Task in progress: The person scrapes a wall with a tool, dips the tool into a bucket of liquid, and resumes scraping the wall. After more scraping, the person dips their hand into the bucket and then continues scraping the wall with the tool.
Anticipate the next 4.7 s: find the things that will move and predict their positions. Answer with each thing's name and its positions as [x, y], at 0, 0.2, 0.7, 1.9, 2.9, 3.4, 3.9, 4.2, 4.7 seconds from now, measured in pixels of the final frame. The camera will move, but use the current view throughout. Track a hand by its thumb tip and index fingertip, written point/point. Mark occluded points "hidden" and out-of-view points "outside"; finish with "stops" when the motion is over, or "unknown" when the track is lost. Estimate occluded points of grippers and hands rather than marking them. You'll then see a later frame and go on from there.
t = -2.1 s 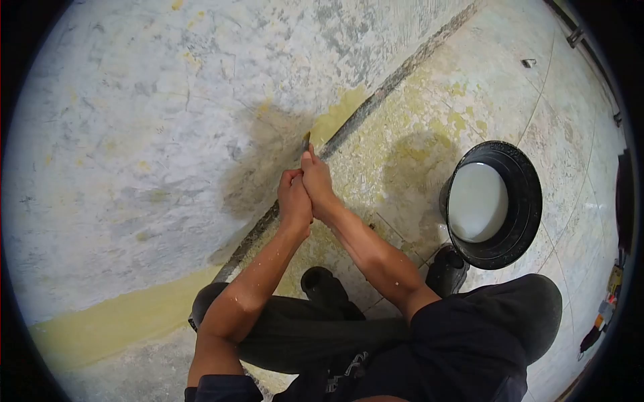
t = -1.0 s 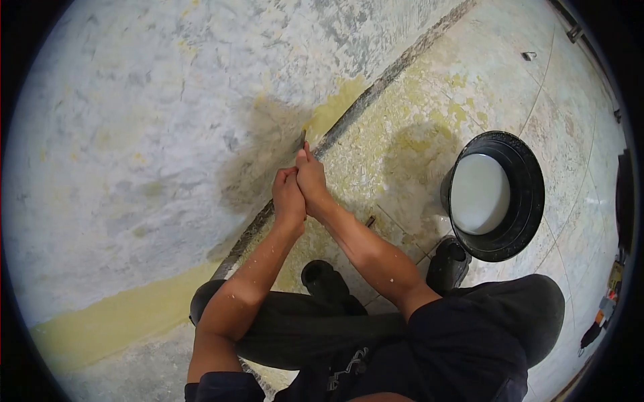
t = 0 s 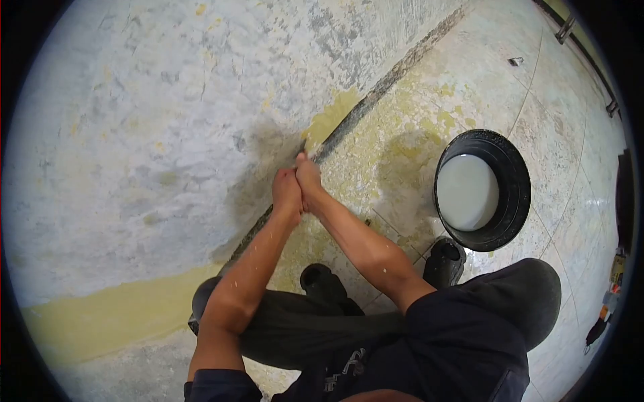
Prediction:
metal scraper with wooden handle: [301, 150] [303, 148] [297, 159] [299, 158] [290, 172] [290, 172] [292, 173] [295, 172] [287, 182]
left hand: [296, 174]/[300, 178] [296, 169]/[302, 173] [289, 178]/[295, 183] [288, 176]/[293, 178] [281, 187]/[287, 189] [289, 189]/[292, 191] [287, 185]/[291, 188] [291, 188]/[294, 191] [288, 196]/[289, 199]
right hand: [300, 155]/[298, 154] [302, 153]/[299, 152] [296, 165]/[298, 160] [297, 163]/[296, 161] [290, 174]/[289, 170] [294, 174]/[286, 175] [293, 176]/[283, 180] [297, 173]/[287, 177] [291, 183]/[279, 195]

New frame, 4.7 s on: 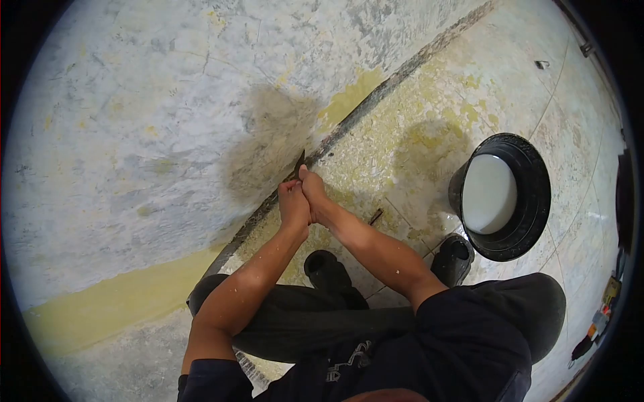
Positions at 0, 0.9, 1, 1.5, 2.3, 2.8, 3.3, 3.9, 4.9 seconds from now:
metal scraper with wooden handle: [299, 166] [285, 177] [285, 175] [287, 176] [271, 183] [274, 179] [283, 178] [304, 160] [299, 156]
left hand: [299, 182]/[300, 185] [283, 192]/[285, 193] [280, 194]/[282, 196] [284, 191]/[286, 192] [261, 207]/[265, 207] [269, 196]/[273, 196] [274, 194]/[277, 193] [304, 171]/[313, 177] [283, 173]/[293, 182]
right hand: [303, 166]/[289, 179] [287, 177]/[274, 188] [285, 178]/[273, 189] [286, 178]/[275, 189] [270, 192]/[257, 201] [274, 179]/[258, 191] [284, 179]/[269, 188] [306, 154]/[291, 164] [298, 158]/[289, 160]

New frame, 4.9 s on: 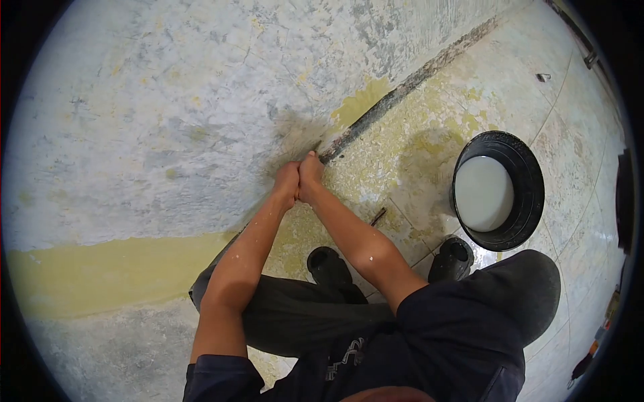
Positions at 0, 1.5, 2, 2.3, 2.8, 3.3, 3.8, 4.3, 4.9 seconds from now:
metal scraper with wooden handle: [312, 150] [326, 136] [331, 132] [330, 133] [337, 132] [380, 123] [510, 189] [507, 182] [463, 72]
left hand: [296, 161]/[305, 170] [322, 149]/[325, 155] [326, 144]/[333, 150] [325, 147]/[331, 149] [328, 148]/[332, 151] [361, 112]/[373, 121] [445, 111]/[450, 108] [473, 131]/[481, 117] [424, 88]/[439, 92]
right hand: [311, 152]/[303, 154] [327, 139]/[314, 146] [330, 135]/[318, 141] [329, 138]/[316, 144] [337, 137]/[324, 144] [377, 107]/[378, 111] [512, 197]/[516, 183] [519, 193]/[520, 185] [469, 86]/[465, 58]

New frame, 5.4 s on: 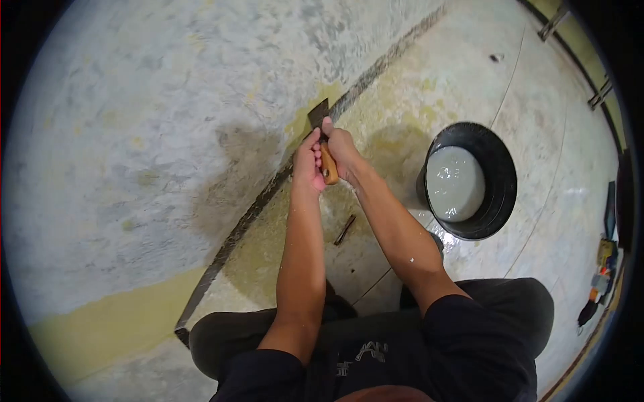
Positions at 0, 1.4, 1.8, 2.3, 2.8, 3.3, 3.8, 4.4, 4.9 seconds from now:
metal scraper with wooden handle: [323, 139] [278, 153] [280, 147] [283, 152] [284, 151] [284, 150] [287, 153] [282, 152] [289, 150]
left hand: [317, 132]/[313, 147] [287, 182]/[280, 150] [274, 161]/[274, 155] [274, 174]/[285, 169] [278, 176]/[286, 171] [274, 175]/[282, 172] [287, 177]/[292, 173] [274, 178]/[283, 175] [283, 176]/[289, 174]
right hand: [323, 123]/[317, 142] [276, 143]/[264, 150] [289, 144]/[271, 147] [285, 155]/[276, 156] [285, 154]/[284, 150] [283, 154]/[285, 150] [288, 156]/[288, 153] [282, 158]/[286, 153] [291, 155]/[293, 151]

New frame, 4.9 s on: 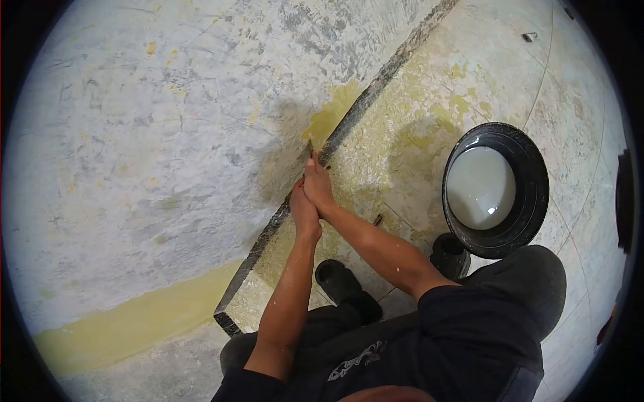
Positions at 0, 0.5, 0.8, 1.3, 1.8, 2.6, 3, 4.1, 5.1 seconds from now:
metal scraper with wooden handle: [309, 155] [309, 156] [309, 156] [311, 154] [310, 153] [305, 155] [300, 157] [306, 149] [308, 138]
left hand: [303, 183]/[311, 179] [304, 183]/[312, 177] [301, 184]/[310, 176] [308, 182]/[317, 175] [302, 182]/[311, 175] [298, 183]/[306, 172] [290, 185]/[301, 175] [298, 176]/[313, 168] [292, 167]/[305, 161]
right hand: [310, 161]/[315, 154] [309, 161]/[314, 151] [307, 161]/[312, 156] [312, 159]/[314, 154] [308, 159]/[311, 153] [303, 162]/[311, 145] [295, 168]/[307, 148] [305, 157]/[312, 141] [302, 146]/[309, 135]

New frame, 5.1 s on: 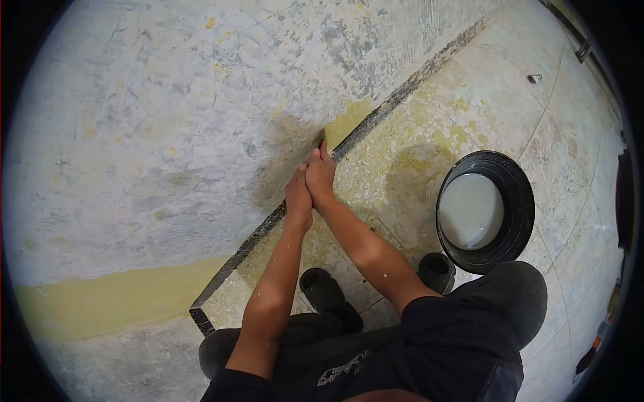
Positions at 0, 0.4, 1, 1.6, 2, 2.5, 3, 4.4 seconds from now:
metal scraper with wooden handle: [319, 144] [312, 156] [322, 141] [319, 149] [323, 138] [320, 149] [327, 136] [321, 158]
left hand: [301, 168]/[312, 165] [307, 184]/[318, 180] [305, 169]/[317, 167] [309, 176]/[321, 172] [306, 162]/[319, 162] [312, 176]/[324, 173] [313, 164]/[324, 163] [319, 181]/[330, 178]
right hand: [312, 150]/[319, 142] [313, 163]/[319, 150] [317, 151]/[326, 139] [316, 158]/[325, 142] [317, 146]/[326, 136] [316, 158]/[324, 145] [324, 146]/[331, 137] [321, 164]/[326, 152]

